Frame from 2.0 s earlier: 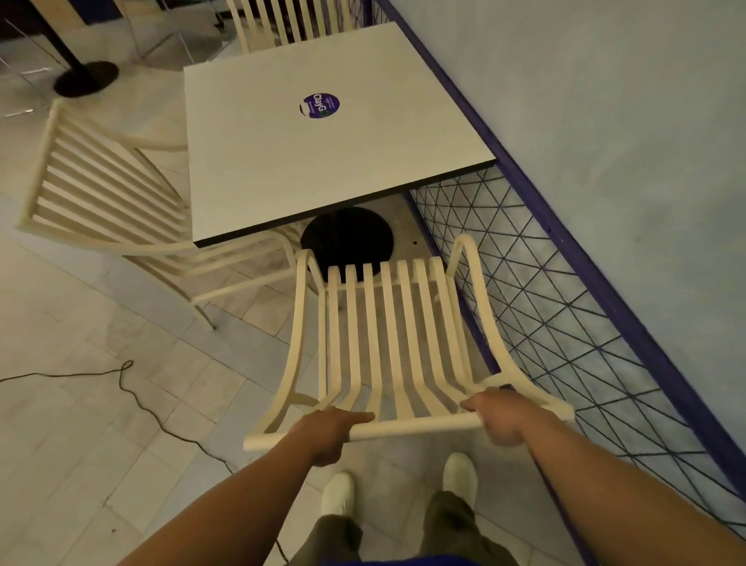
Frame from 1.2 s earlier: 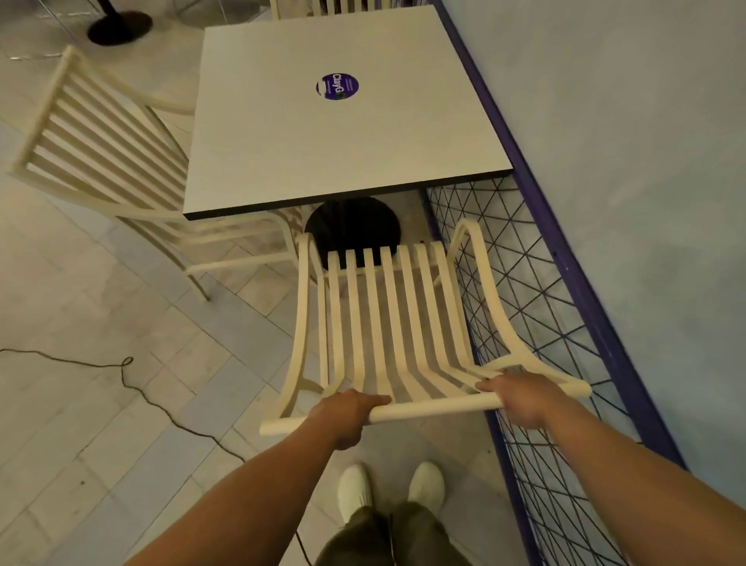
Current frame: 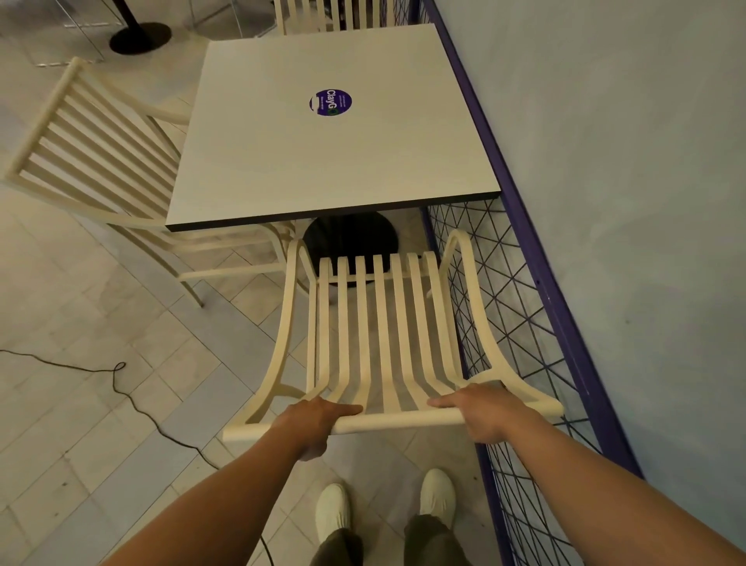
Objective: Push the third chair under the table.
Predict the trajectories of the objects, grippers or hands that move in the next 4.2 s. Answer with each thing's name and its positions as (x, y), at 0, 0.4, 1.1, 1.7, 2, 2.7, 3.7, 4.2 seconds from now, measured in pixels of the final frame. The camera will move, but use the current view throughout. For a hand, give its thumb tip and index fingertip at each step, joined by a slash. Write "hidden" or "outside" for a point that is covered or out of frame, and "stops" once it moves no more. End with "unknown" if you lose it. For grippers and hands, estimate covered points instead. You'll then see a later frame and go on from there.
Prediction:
cream slatted armchair: (382, 350) (384, 346) (387, 338) (387, 333) (386, 329) (391, 338) (393, 326) (389, 324)
left hand: (326, 437)/(359, 401) (326, 433)/(360, 397) (348, 418)/(370, 384) (340, 411)/(368, 378) (341, 409)/(368, 375) (333, 426)/(366, 391) (338, 404)/(369, 368) (331, 401)/(359, 373)
right hand: (471, 421)/(425, 395) (475, 414)/(426, 390) (473, 404)/(436, 378) (471, 390)/(430, 370) (473, 385)/(430, 367) (501, 403)/(456, 381) (498, 381)/(457, 361) (497, 380)/(456, 357)

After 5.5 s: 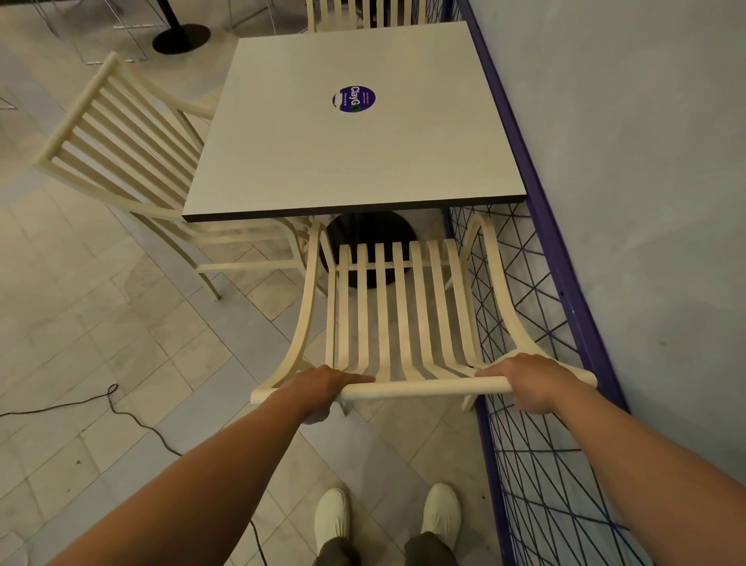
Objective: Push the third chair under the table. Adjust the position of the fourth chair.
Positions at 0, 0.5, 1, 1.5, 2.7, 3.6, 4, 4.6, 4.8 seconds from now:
cream slatted armchair: (406, 329) (406, 331) (368, 340) stops
cream slatted armchair: (152, 177) (152, 177) (152, 177) (152, 177) (152, 177) (152, 177) (152, 177) (159, 139) (165, 141)
left hand: (334, 403)/(368, 371) (329, 414)/(366, 374) (357, 420)/(350, 372) (168, 457)/(162, 407) outside outside outside (85, 97)/(110, 103) (102, 96)/(116, 108)
right hand: (518, 397)/(471, 371) (519, 403)/(473, 377) (395, 395)/(396, 357) (184, 429)/(206, 386) outside/(17, 270) outside outside/(9, 96) (59, 130)/(89, 140) (69, 145)/(90, 143)

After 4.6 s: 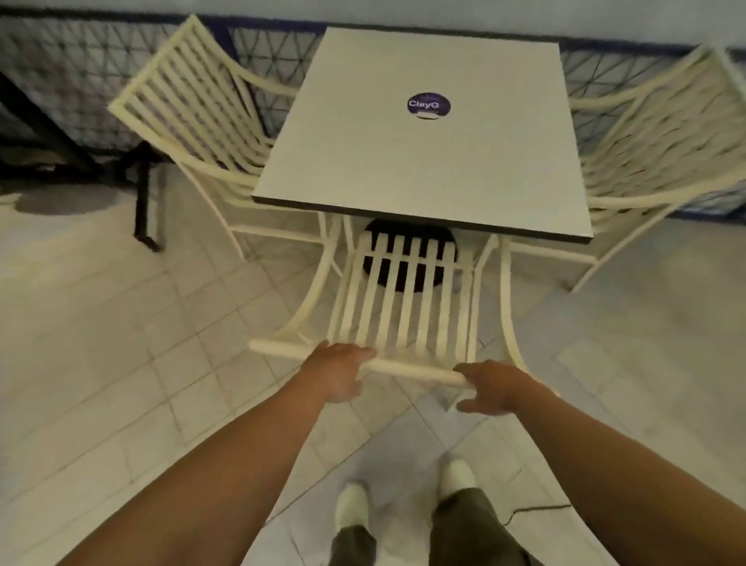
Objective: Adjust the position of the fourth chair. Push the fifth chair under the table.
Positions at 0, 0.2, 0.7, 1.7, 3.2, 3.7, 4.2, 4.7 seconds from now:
cream slatted armchair: (399, 321) (400, 320) (403, 316) (402, 312) (398, 295) stops
left hand: (363, 381)/(374, 348) (345, 370)/(367, 353) (336, 350)/(373, 341) (333, 344)/(371, 336) (339, 489)/(340, 450) (264, 518)/(268, 485) (87, 456)/(103, 436) (18, 338)/(36, 330)
right hand: (456, 401)/(454, 370) (471, 393)/(451, 376) (474, 379)/(451, 359) (469, 366)/(450, 350) (409, 489)/(418, 449) (321, 493)/(332, 450) (141, 418)/(171, 390) (69, 302)/(100, 289)

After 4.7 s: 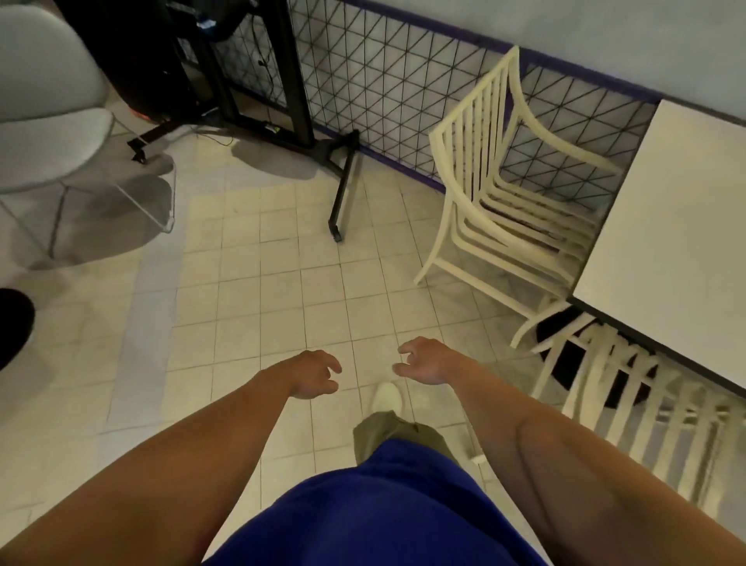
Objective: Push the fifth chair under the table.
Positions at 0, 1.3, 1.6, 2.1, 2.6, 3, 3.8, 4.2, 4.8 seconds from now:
cream slatted armchair: (513, 198) (513, 198) (513, 198) (508, 180) (503, 186) (505, 186) (526, 183) stops
left hand: (337, 384)/(339, 369) (357, 119)/(366, 125) (404, 71)/(414, 76) (474, 84)/(494, 99) (491, 79)/(494, 104) (495, 79)/(496, 105) (510, 82)/(517, 104) (515, 83)/(518, 105) (518, 76)/(521, 102)
right hand: (392, 365)/(401, 346) (375, 119)/(390, 127) (414, 70)/(430, 79) (458, 97)/(477, 114) (456, 116)/(472, 120) (459, 114)/(476, 118) (481, 111)/(500, 114) (477, 121)/(504, 117) (477, 120)/(503, 117)

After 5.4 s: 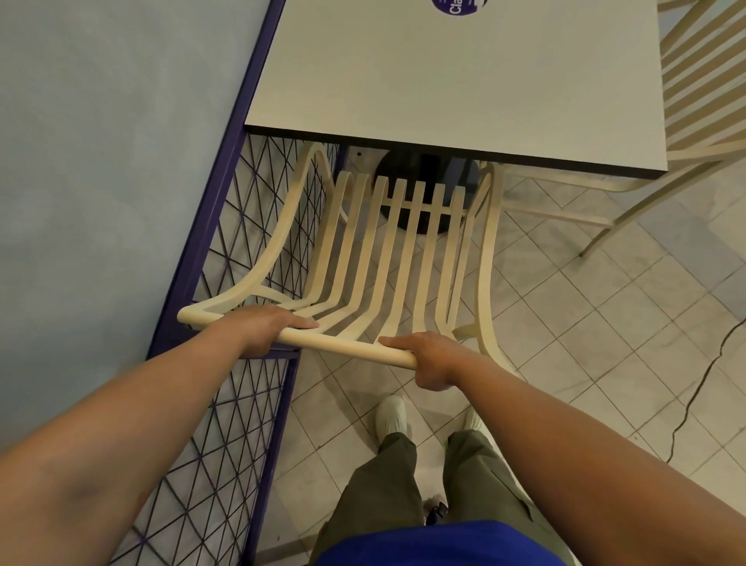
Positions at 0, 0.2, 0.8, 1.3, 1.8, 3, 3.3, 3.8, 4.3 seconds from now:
cream slatted armchair: (373, 275) (377, 276) (369, 288) (370, 282) (370, 303) (364, 283) (361, 283) (364, 281) (370, 281)
left hand: (265, 339)/(321, 318) (267, 339)/(325, 319) (263, 352)/(318, 331) (261, 344)/(319, 323) (249, 369)/(315, 348) (258, 346)/(311, 324) (251, 340)/(307, 320) (254, 340)/(311, 320) (319, 369)/(330, 319)
right hand: (417, 375)/(380, 334) (421, 370)/(384, 332) (419, 389)/(379, 346) (419, 377)/(378, 335) (417, 405)/(376, 361) (413, 378)/(373, 337) (406, 374)/(368, 333) (413, 375)/(372, 334) (383, 373)/(377, 332)

